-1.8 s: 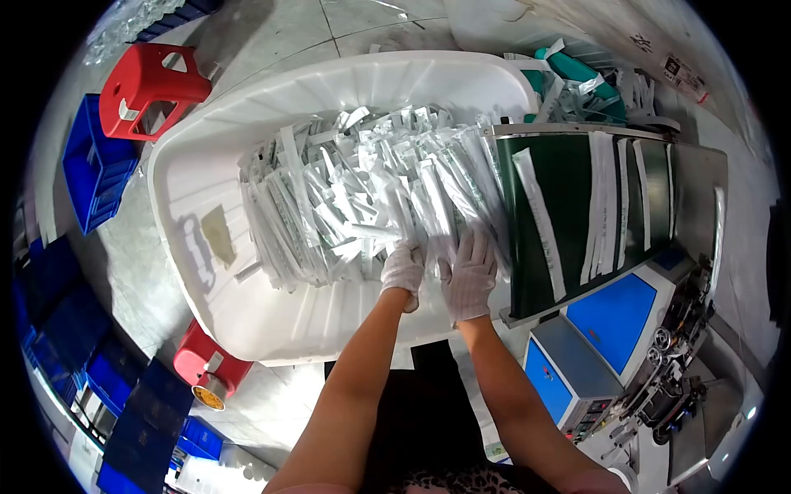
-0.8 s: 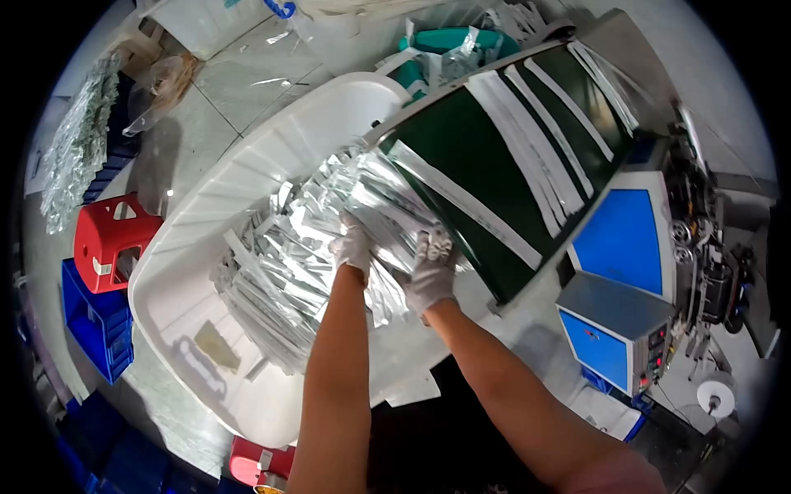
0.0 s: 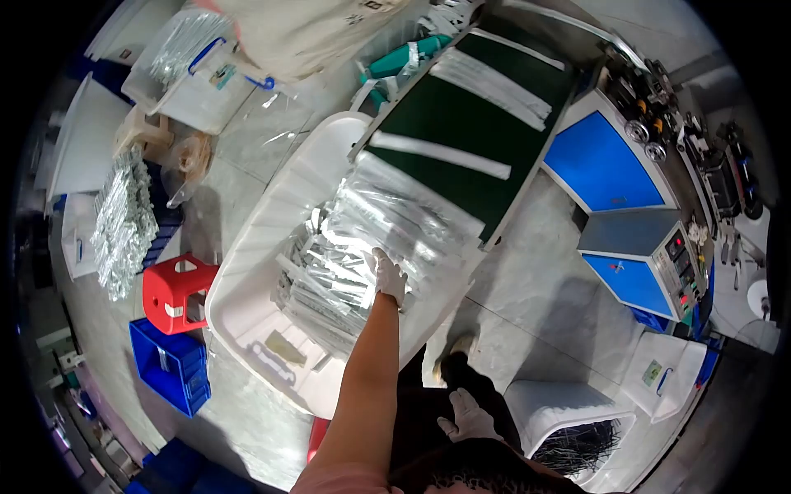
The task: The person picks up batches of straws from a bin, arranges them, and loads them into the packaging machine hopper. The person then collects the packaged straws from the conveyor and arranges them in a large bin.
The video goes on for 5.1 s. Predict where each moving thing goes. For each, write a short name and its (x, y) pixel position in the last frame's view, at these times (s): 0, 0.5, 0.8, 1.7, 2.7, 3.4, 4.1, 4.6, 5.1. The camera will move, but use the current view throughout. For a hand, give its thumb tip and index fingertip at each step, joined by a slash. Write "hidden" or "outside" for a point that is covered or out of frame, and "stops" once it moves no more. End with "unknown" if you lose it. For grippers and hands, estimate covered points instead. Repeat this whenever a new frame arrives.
left hand: (376, 249)/(386, 254) (415, 320)/(404, 311) (506, 381)/(492, 359) (525, 470)/(526, 459) (532, 479)/(526, 469) (522, 470)/(527, 459) (528, 479)/(533, 462) stops
right hand: (439, 422)/(456, 396) (489, 453)/(498, 441) (492, 479)/(497, 472) (528, 483)/(529, 482) (544, 473)/(542, 478) (551, 470)/(546, 465) (539, 469)/(532, 469) stops

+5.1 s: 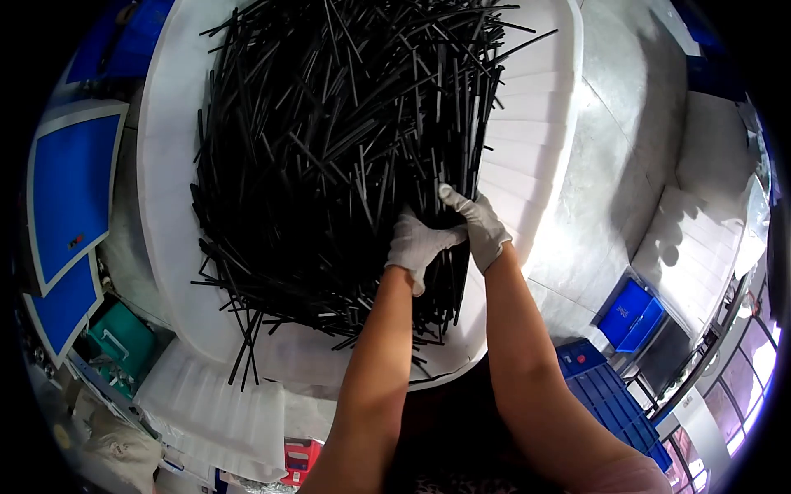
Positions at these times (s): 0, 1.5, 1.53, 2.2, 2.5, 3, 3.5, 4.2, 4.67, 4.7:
bundle of black straws: (445, 216) (452, 244) (454, 240) (464, 246) (445, 260) (275, 290) (253, 276) (307, 275) (274, 303) (265, 295)
left hand: (463, 236)/(426, 200) (464, 288)/(430, 238) (462, 286)/(426, 237) (473, 310)/(447, 238) (460, 332)/(435, 268) (313, 307)/(317, 300) (267, 297)/(281, 280) (312, 314)/(303, 276) (281, 313)/(272, 293) (269, 305)/(261, 287)
right hand: (443, 189)/(451, 188) (444, 252)/(450, 235) (443, 248)/(449, 234) (453, 284)/(459, 236) (442, 306)/(442, 276) (282, 314)/(294, 262) (225, 293)/(267, 264) (309, 281)/(329, 263) (253, 310)/(270, 283) (242, 303)/(260, 280)

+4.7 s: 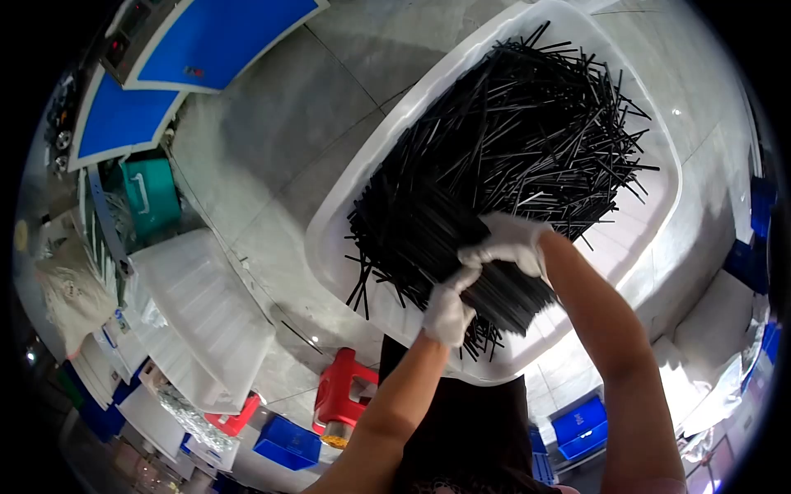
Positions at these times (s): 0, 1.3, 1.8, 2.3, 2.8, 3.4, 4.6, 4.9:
bundle of black straws: (470, 257) outside outside (85, 452) hidden hidden hidden hidden
left hand: (471, 265)/(472, 250) outside outside (111, 492)/(90, 455) unknown
right hand: (455, 251)/(456, 243) outside outside unknown

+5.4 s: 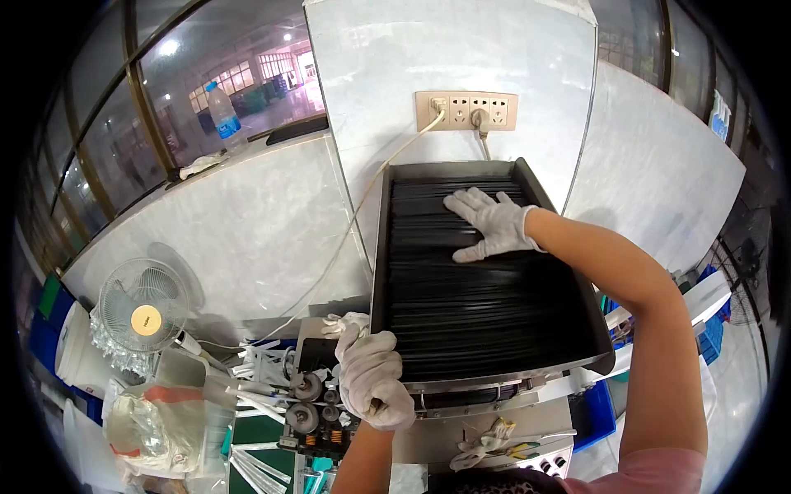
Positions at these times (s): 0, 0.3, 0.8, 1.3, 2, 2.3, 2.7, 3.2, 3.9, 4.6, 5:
left hand: (390, 374)/(398, 369) (392, 376)/(394, 371) (398, 378)/(396, 370) (393, 374)/(396, 375) (373, 366)/(379, 345) (386, 424)/(370, 414) outside outside outside unknown
right hand: (457, 261)/(452, 199) (458, 279)/(445, 219) (417, 277)/(396, 269) (597, 159)/(584, 116) (667, 397)/(688, 377) (558, 461)/(565, 450) (501, 475)/(500, 467) outside outside unknown

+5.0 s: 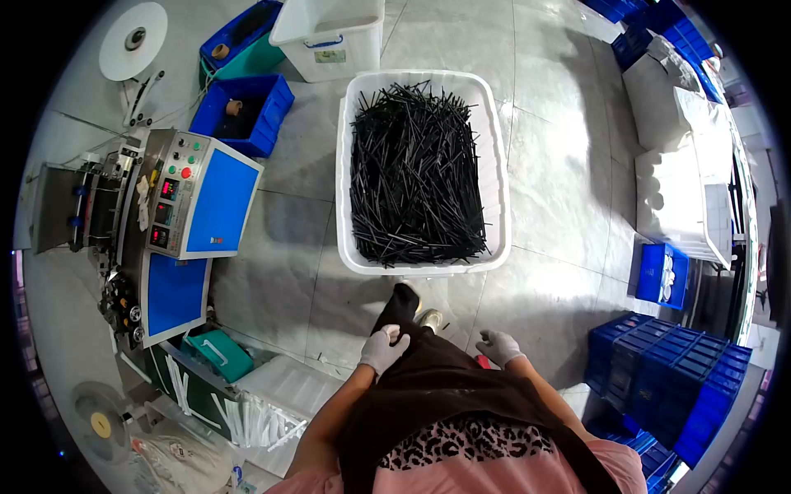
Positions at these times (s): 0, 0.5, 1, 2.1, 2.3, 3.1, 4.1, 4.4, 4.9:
left hand: (408, 338)/(396, 329) (408, 213)/(381, 204) (399, 166)/(366, 156) (390, 156)/(382, 159) (394, 160)/(388, 163) (386, 169)/(386, 188) (392, 185)/(388, 189) (391, 182)/(389, 181) (395, 165)/(391, 170)
right hand: (477, 344)/(482, 333) (450, 237)/(466, 219) (415, 181)/(433, 169) (409, 160)/(414, 161) (408, 155)/(408, 155) (405, 210)/(419, 204) (409, 201)/(419, 202) (399, 202)/(418, 210) (395, 186)/(402, 199)

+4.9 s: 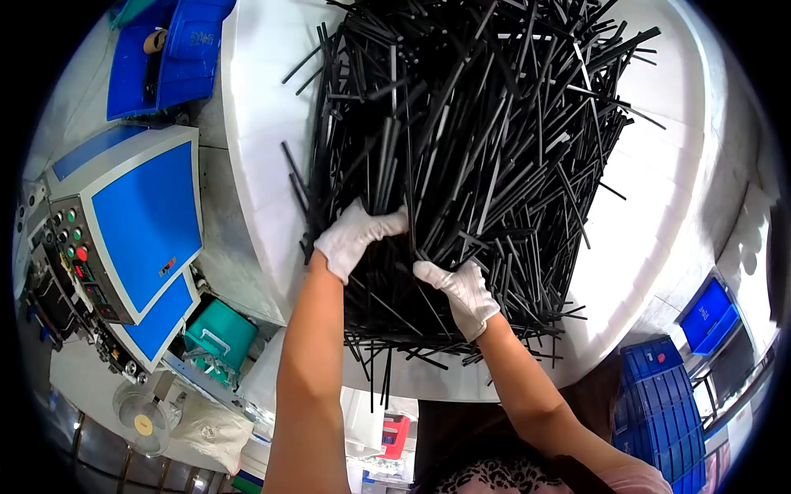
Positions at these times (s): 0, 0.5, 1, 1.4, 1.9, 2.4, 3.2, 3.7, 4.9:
bundle of black straws: (426, 204) (423, 214) (442, 234) (478, 167) (519, 162) (569, 222) (471, 207) (493, 222) (470, 297)
left hand: (415, 215)/(406, 206) (403, 223)/(396, 209) (374, 232)/(391, 245) (445, 216)/(444, 200) (509, 196)/(479, 174) (614, 241)/(563, 205) (480, 201)/(469, 174) (507, 235)/(481, 194) (481, 335)/(468, 317)
right hand: (411, 271)/(429, 257) (401, 264)/(414, 245) (407, 316)/(417, 288) (461, 242)/(454, 221) (502, 241)/(476, 201) (583, 263)/(540, 252) (481, 246)/(475, 212) (488, 278)/(503, 227) (471, 354)/(471, 319)

